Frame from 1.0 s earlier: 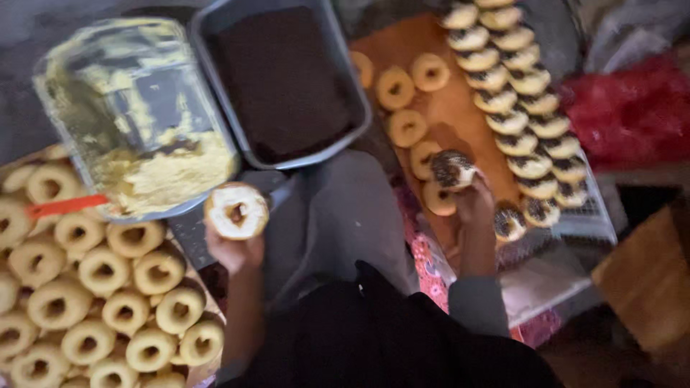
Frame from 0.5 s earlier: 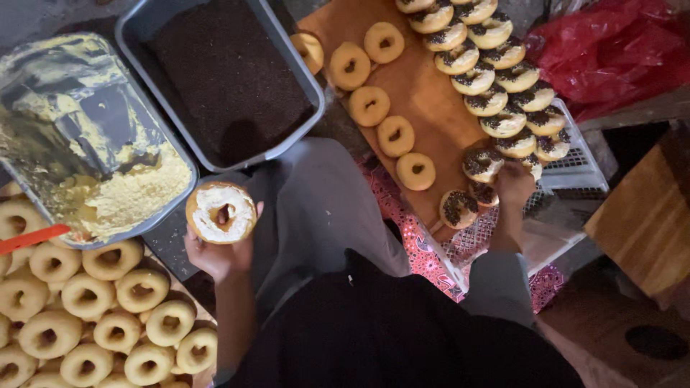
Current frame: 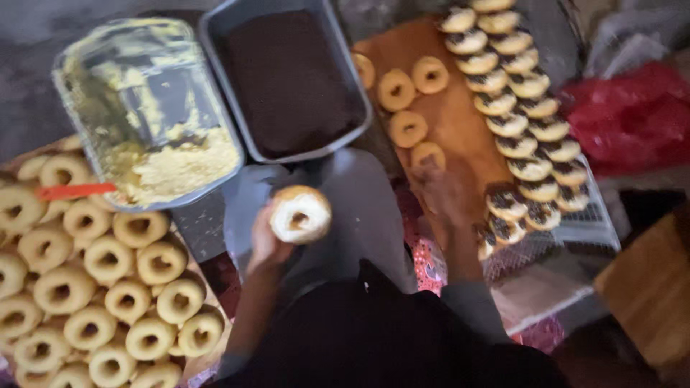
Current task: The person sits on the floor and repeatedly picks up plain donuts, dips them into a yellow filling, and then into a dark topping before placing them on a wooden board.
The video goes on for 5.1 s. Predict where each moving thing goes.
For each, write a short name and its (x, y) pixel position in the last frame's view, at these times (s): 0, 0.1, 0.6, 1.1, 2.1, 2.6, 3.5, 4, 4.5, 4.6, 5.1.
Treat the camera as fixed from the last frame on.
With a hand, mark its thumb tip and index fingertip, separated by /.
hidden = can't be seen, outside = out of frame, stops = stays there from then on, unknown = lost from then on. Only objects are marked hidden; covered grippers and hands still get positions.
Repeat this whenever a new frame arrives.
cream-frosted ring donut: (300, 216) (320, 220) (290, 119) (434, 158) (494, 183) (477, 182) stops
golden ring donut: (439, 198) (439, 198) (439, 198) (439, 198) (439, 198) (416, 169) (174, 209) (128, 193) (136, 191) (122, 225) (134, 207)
golden ring donut: (427, 160) (427, 160) (427, 160) (427, 160) (427, 160) (427, 160) (209, 235) (206, 221) (195, 212) (193, 217) (213, 201)
left hand: (277, 200)/(295, 191) (294, 192)/(310, 189) (257, 191)/(282, 181) (248, 190)/(276, 180) (248, 191)/(277, 178) (262, 193)/(287, 181) (147, 261)/(167, 237) (138, 248)/(153, 227) (140, 250)/(153, 222) (129, 252)/(147, 223) (166, 241)/(172, 213)
right hand: (429, 192)/(427, 172) (360, 192)/(347, 185) (296, 120)/(293, 110) (461, 162)/(457, 154) (470, 189)/(493, 186) (425, 158)/(438, 155) (199, 218)/(180, 202) (155, 210)/(136, 202) (152, 204)/(136, 190) (155, 225)/(134, 212) (166, 229)/(140, 210)

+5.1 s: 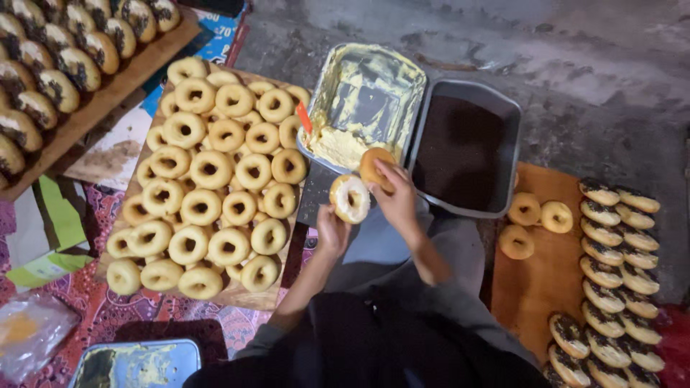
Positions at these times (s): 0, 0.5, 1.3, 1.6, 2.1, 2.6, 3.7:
golden ring donut: (377, 168) (394, 169) (449, 182) (473, 196) (589, 311) (598, 314) (598, 314)
golden ring donut: (349, 199) (362, 199) (389, 222) (378, 222) (380, 208) (406, 257) (563, 304)
left hand: (331, 201)/(347, 187) (350, 208)/(363, 192) (376, 209)/(394, 201) (370, 208)/(387, 204) (383, 199)/(401, 191) (419, 221)/(425, 218) (376, 207)/(378, 216)
right hand: (363, 195)/(365, 172) (385, 195)/(392, 172) (449, 186)/(450, 173) (484, 198)/(477, 190) (592, 324)/(601, 320) (453, 253)/(450, 230) (602, 311)/(605, 305)

